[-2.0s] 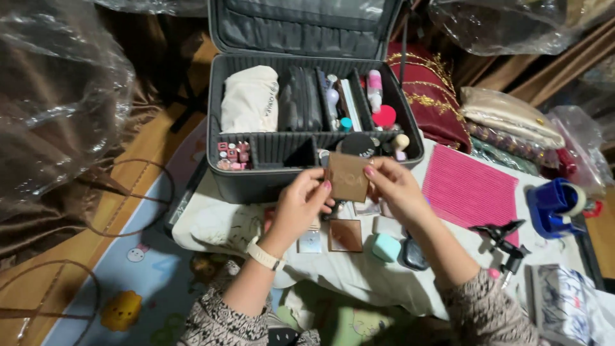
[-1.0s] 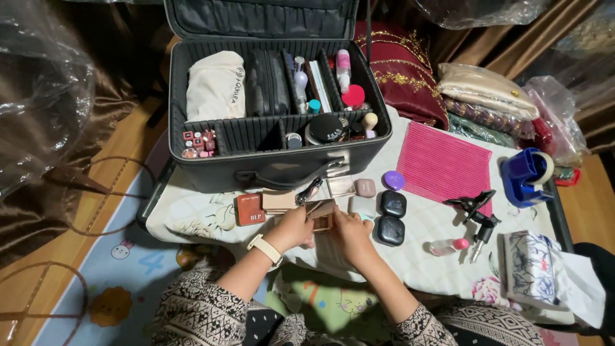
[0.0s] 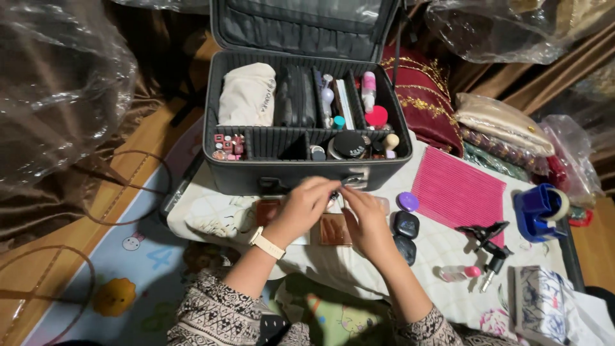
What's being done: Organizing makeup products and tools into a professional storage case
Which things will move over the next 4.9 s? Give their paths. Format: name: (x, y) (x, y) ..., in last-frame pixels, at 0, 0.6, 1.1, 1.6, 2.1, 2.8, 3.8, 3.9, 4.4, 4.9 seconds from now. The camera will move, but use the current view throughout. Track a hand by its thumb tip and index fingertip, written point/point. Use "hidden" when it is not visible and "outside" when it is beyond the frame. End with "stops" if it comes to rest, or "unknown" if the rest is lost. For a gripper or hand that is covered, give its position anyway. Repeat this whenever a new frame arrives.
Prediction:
left hand: (324, 193)/(341, 184) (260, 145)/(271, 130) (260, 148)/(258, 132) (260, 150)/(254, 120) (260, 148)/(257, 122) (259, 149)/(262, 126) (267, 148)/(267, 137) (269, 143)/(268, 127) (353, 178)/(365, 163) (430, 240)/(441, 212)
right hand: (343, 212)/(338, 188) (298, 138)/(286, 132) (300, 149)/(283, 139) (284, 160)/(274, 160) (282, 163)/(276, 163) (278, 165)/(277, 164) (273, 157)/(276, 165) (278, 155)/(282, 163) (354, 217)/(341, 185) (455, 259)/(450, 233)

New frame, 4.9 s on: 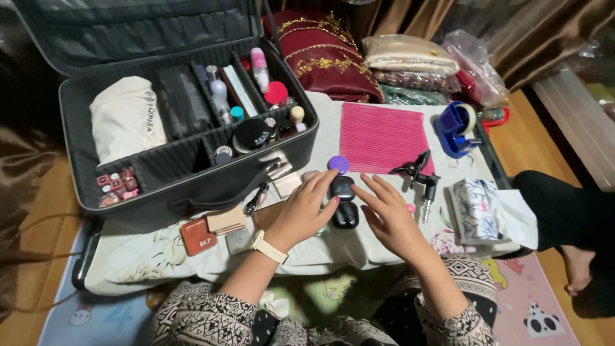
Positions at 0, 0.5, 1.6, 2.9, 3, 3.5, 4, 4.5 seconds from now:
blue and white patterned tissue pack: (477, 211) (479, 216) (484, 216) (355, 132) (345, 127) (326, 105) (324, 111) (323, 112)
white tissue sheet: (516, 217) (524, 221) (516, 224) hidden hidden hidden hidden (325, 93)
left hand: (337, 200)/(337, 170) (341, 205)/(346, 176) (425, 223)/(436, 199) (359, 161)/(340, 147) (347, 153)/(333, 144) (342, 161)/(327, 137) (337, 166)/(322, 140) (339, 152)/(336, 121)
right hand: (365, 208)/(351, 187) (482, 215)/(498, 206) (473, 229)/(499, 224) (353, 159)/(366, 147) (343, 150)/(355, 138) (319, 117)/(331, 111) (330, 102)/(347, 101) (328, 94)/(332, 90)

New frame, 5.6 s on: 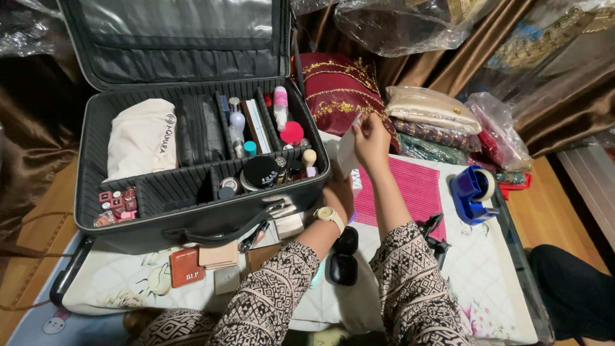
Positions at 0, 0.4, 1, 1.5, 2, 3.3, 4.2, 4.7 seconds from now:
white tissue sheet: (347, 150) (367, 122) (321, 227) (239, 259) (225, 245) (219, 265) (251, 248) (309, 276)
left hand: (352, 172)/(333, 157) (356, 186)/(358, 171) (287, 235)/(251, 175) (214, 249)/(209, 247) (192, 244)/(196, 229) (188, 247)/(178, 254) (257, 242)/(257, 232) (315, 270)/(311, 261)
right hand: (352, 126)/(359, 123) (380, 99)/(387, 97) (342, 213)/(347, 204) (297, 213)/(269, 216) (252, 251)/(254, 227) (280, 246)/(266, 241) (292, 274)/(297, 266) (404, 293)/(419, 283)

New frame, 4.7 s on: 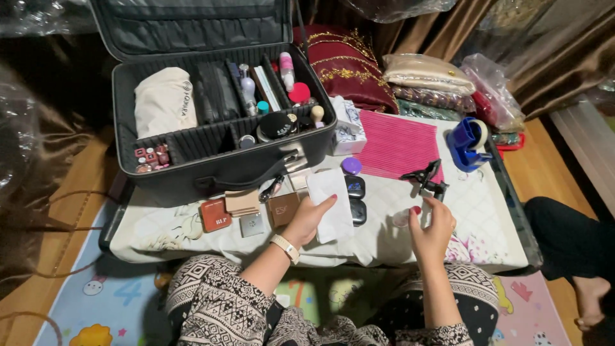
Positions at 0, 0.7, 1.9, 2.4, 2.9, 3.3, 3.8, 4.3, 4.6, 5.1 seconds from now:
white tissue sheet: (331, 204) (351, 215) (298, 193) (269, 196) (256, 191) (254, 194) (258, 191) (263, 192) (257, 192) (264, 198)
small clear spray bottle with pink top: (406, 216) (416, 215) (333, 187) (269, 183) (246, 183) (243, 189) (252, 186) (266, 173) (261, 184) (258, 180)
left hand: (336, 196)/(331, 194) (359, 203)/(350, 205) (299, 182)/(297, 188) (271, 184)/(271, 187) (253, 181)/(256, 175) (253, 187)/(256, 180) (254, 187)/(258, 180) (256, 178)/(267, 178) (258, 178)/(263, 185) (267, 183)/(273, 193)
right hand: (411, 210)/(423, 198) (407, 214)/(417, 209) (330, 190)/(338, 180) (276, 188)/(276, 170) (264, 171)/(257, 160) (270, 183)/(264, 175) (285, 174)/(269, 170) (273, 182)/(280, 166) (268, 193)/(275, 169) (284, 185)/(269, 168)

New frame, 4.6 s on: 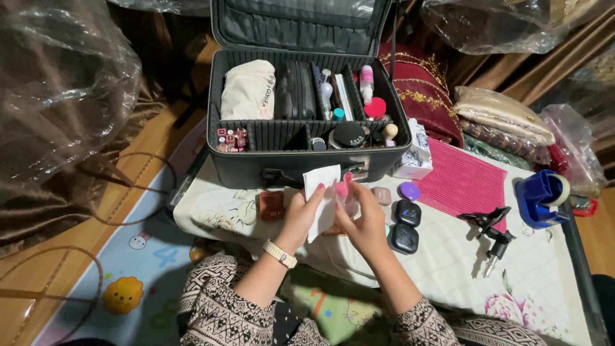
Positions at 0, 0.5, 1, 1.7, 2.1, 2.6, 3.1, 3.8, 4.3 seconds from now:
white tissue sheet: (321, 199) (326, 207) (326, 208) (328, 204) (328, 209) stops
left hand: (327, 186)/(326, 193) (334, 194)/(335, 204) (333, 189)/(331, 202) (335, 193)/(334, 204) (337, 191)/(337, 200) (339, 193)/(338, 202) (339, 195)/(341, 200) (334, 191)/(339, 193) (329, 189)/(336, 191)
right hand: (334, 204)/(348, 182) (350, 199)/(342, 180) (354, 200)/(348, 179) (353, 196)/(344, 177) (353, 201)/(345, 179) (357, 202)/(347, 184) (358, 197)/(349, 179) (352, 207)/(345, 188) (356, 203)/(357, 182)

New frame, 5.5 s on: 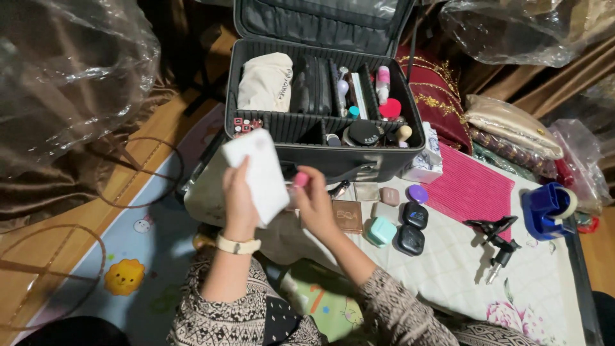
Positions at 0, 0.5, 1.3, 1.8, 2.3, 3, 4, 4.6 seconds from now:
white tissue sheet: (258, 176) (221, 169) (325, 208) (401, 223) (414, 219) (384, 179) (364, 164) (353, 181)
small clear spray bottle with pink top: (297, 189) (277, 190) (247, 190) stops
mint green square compact: (381, 231) (381, 231) (381, 231) (381, 231) (395, 239) (379, 182) (346, 178) (344, 172)
left hand: (249, 156)/(248, 165) (204, 148)/(208, 150) (324, 182)/(326, 185) (373, 239)/(370, 221) (393, 246)/(381, 222) (374, 200)/(369, 153) (333, 167)/(351, 162) (331, 163)/(352, 158)
right hand: (294, 188)/(298, 167) (245, 197)/(250, 168) (342, 189)/(344, 175) (416, 211)/(415, 208) (430, 214)/(430, 212) (392, 182)/(392, 179) (346, 193)/(355, 167) (328, 219)/(339, 187)

